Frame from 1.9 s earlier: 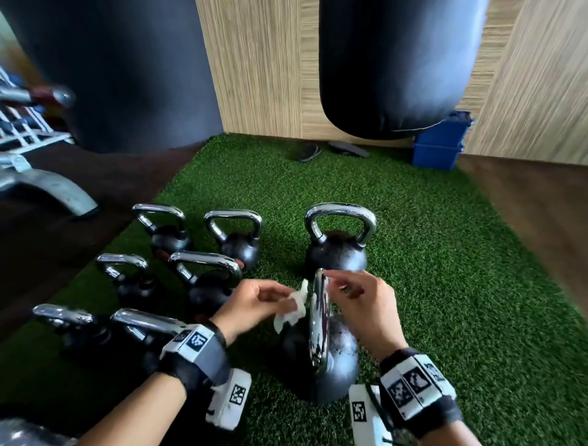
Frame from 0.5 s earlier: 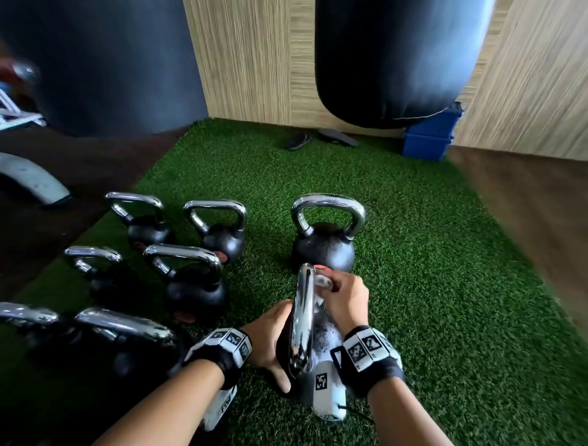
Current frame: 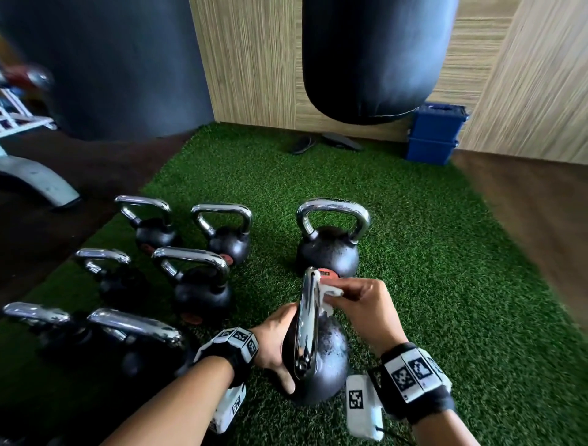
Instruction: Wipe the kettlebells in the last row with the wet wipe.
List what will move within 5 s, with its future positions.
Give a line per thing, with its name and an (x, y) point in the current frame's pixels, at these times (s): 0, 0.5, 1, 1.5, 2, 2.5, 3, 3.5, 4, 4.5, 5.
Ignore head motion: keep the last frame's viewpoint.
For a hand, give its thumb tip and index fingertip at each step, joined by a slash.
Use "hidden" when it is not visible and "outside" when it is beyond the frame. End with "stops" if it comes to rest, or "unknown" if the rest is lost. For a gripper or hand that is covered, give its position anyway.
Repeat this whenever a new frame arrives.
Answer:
white wet wipe: (328, 295) (324, 329) (324, 373) (324, 347) (289, 350) (288, 323) (297, 304) (300, 297) (325, 311) (336, 321) (348, 331)
black kettlebell with chrome handle: (313, 345) (314, 347) (311, 345) (312, 346) (311, 347) (312, 346) (314, 346) (310, 345) (312, 347) (305, 354) (312, 349)
left hand: (297, 386)/(303, 296) (295, 389)/(302, 303) (295, 387)/(300, 303) (296, 389)/(303, 303) (295, 389)/(300, 300) (296, 385)/(305, 307) (298, 386)/(298, 302) (301, 391)/(305, 306) (292, 390)/(298, 303) (310, 285)/(335, 287) (298, 296)/(292, 289)
right hand: (321, 298)/(321, 281) (320, 335)/(325, 319) (319, 377)/(321, 363) (319, 354)/(312, 345) (314, 349)/(305, 354) (296, 330)/(296, 333) (303, 311)/(304, 310) (310, 293)/(315, 302) (318, 319)/(314, 306) (278, 367)/(305, 338) (331, 360)/(336, 329)

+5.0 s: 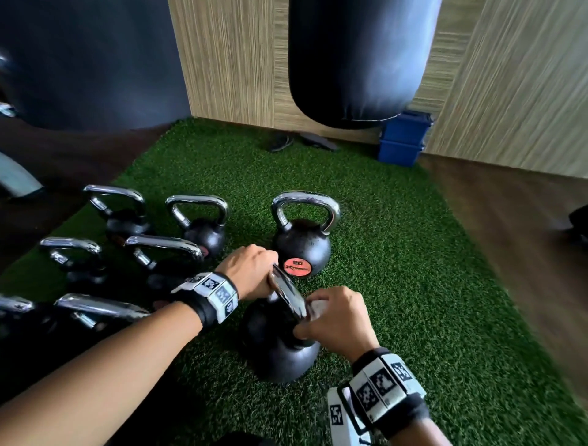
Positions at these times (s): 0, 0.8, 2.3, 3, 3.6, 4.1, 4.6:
white wet wipe: (315, 309) (328, 298) (313, 190) (317, 195) (344, 215) (330, 235) (304, 201)
black kettlebell with chrome handle: (302, 235) (302, 235) (297, 225) (297, 226) (301, 228) (302, 231) (298, 217)
left hand: (270, 279)/(265, 273) (261, 293)/(251, 283) (299, 221)/(298, 219) (298, 220)/(297, 214) (298, 219)/(295, 216) (292, 233)/(273, 239) (301, 192)/(308, 196)
right hand: (299, 335)/(305, 307) (320, 300)/(325, 287) (312, 186)/(309, 181) (324, 195)/(318, 187) (342, 217)/(342, 215) (329, 238)/(331, 237) (306, 200)/(318, 201)

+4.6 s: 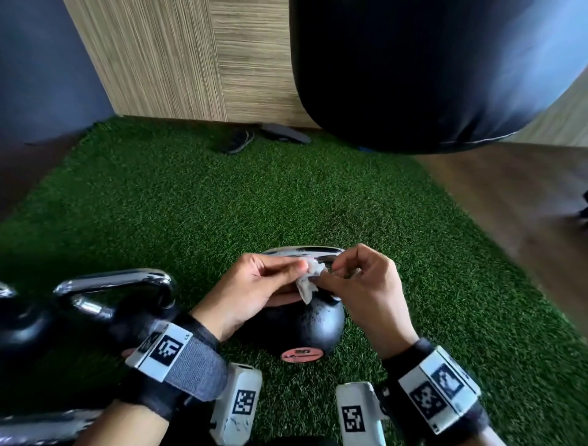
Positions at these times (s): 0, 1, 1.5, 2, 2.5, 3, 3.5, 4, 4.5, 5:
white wet wipe: (309, 278) (296, 248) (247, 272) (256, 298) (269, 274) (290, 261) (290, 244) (297, 255) (301, 312) (300, 336)
left hand: (303, 268)/(312, 265) (290, 249)/(290, 235) (238, 268)/(242, 258) (251, 292)/(259, 293) (278, 267)/(267, 285) (292, 257)/(289, 276) (291, 240)/(292, 249) (296, 255)/(297, 251) (302, 310)/(303, 301) (303, 337)/(303, 325)
right hand: (311, 275)/(332, 271) (315, 288)/(334, 266) (315, 292)/(330, 273) (317, 301)/(336, 279) (346, 335)/(344, 321) (300, 301)/(306, 279) stops

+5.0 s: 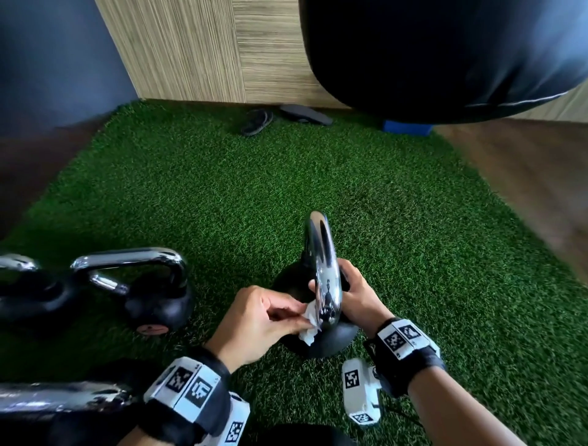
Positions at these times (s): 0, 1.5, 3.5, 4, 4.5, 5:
white wet wipe: (311, 323) (368, 264) (310, 305) (311, 323) (316, 310) (308, 286)
left hand: (313, 324)/(314, 312) (352, 347)/(323, 263) (314, 336)/(316, 265) (309, 332)/(300, 263) (319, 341)/(314, 269) (318, 343)/(316, 278)
right hand: (313, 286)/(322, 261) (373, 262)/(375, 257) (308, 309)/(322, 291) (312, 314)/(315, 293) (310, 297)/(301, 296) (313, 272)/(298, 267)

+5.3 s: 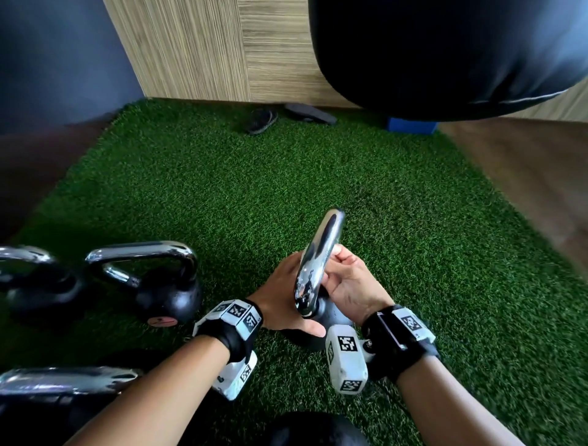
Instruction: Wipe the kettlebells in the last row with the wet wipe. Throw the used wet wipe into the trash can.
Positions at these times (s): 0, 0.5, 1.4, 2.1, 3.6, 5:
white wet wipe: (311, 266) (303, 244) hidden (350, 234) hidden hidden
left hand: (327, 333)/(329, 261) (325, 334)/(316, 254) (329, 338)/(315, 251) (307, 284)/(317, 228) unknown
right hand: (318, 261)/(312, 249) (321, 249)/(337, 242) (332, 240)/(344, 236) (352, 230)/(337, 211) unknown

